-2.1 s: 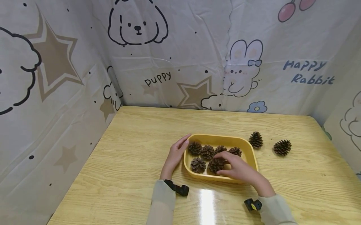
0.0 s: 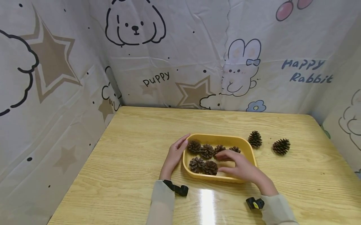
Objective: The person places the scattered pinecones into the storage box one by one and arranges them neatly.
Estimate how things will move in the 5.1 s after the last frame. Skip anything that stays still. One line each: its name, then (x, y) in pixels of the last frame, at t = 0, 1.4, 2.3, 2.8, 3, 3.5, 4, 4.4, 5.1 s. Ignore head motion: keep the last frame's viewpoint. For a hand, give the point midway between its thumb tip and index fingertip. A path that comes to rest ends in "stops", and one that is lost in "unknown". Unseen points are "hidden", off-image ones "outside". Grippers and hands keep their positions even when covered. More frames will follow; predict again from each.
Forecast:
brown pinecone: (281, 147) (281, 147) (281, 147) (281, 147) (281, 147) (281, 147) (279, 146) (280, 146) (271, 145)
right hand: (215, 161) (251, 143) (277, 140) (284, 141) (285, 142) (282, 142) (280, 142) (280, 142) (271, 142)

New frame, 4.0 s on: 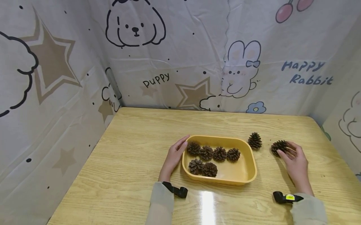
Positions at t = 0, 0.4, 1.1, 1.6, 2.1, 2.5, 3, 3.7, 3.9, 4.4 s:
brown pinecone: (279, 148) (279, 148) (271, 146) (262, 147) (249, 152) (239, 156) (231, 162) (225, 166) stops
right hand: (280, 143) (280, 143) (271, 144) (265, 146) (250, 151) (241, 155) (231, 160) (223, 165) stops

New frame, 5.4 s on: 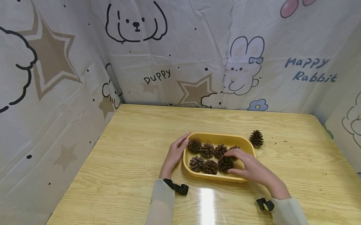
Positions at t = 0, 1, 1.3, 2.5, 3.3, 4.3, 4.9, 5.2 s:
brown pinecone: (256, 139) (256, 139) (256, 139) (256, 139) (258, 139) (257, 139) (250, 147) (246, 152)
right hand: (224, 162) (239, 147) (248, 141) (257, 133) (256, 134) (257, 137) (251, 146) (245, 152)

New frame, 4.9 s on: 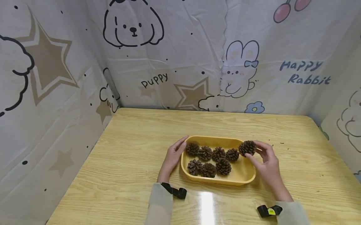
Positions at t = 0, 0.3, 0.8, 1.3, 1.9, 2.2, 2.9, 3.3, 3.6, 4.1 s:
brown pinecone: (247, 149) (243, 154) (240, 161) (239, 165) (237, 167) (237, 167) (237, 168) stops
right hand: (248, 148) (242, 154) (237, 159) (235, 164) (233, 164) (233, 164) (233, 164) (233, 165) (233, 165) (239, 152)

